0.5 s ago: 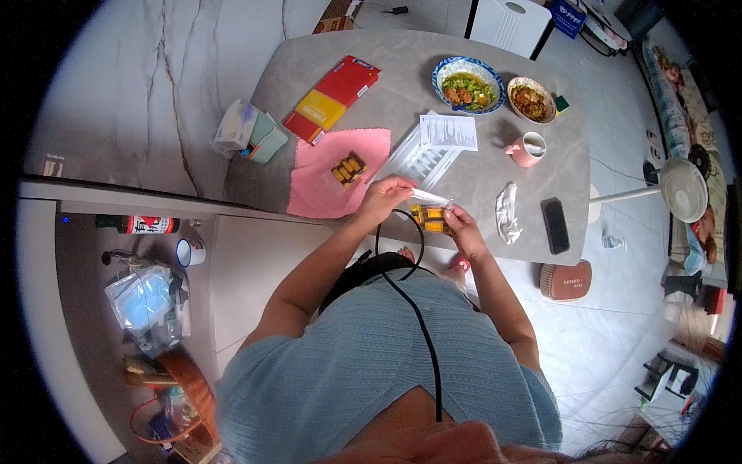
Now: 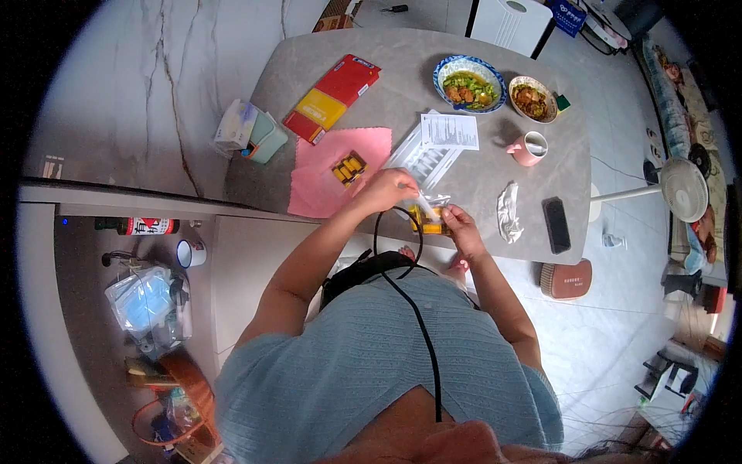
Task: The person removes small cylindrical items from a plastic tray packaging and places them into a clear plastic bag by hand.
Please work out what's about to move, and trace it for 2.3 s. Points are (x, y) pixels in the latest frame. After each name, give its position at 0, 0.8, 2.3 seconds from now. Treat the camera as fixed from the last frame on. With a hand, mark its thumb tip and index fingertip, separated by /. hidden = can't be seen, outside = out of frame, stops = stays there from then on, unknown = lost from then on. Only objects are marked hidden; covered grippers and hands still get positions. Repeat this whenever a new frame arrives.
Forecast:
left hand: (416, 194)/(414, 191) (423, 204)/(422, 199) (428, 201)/(429, 185)

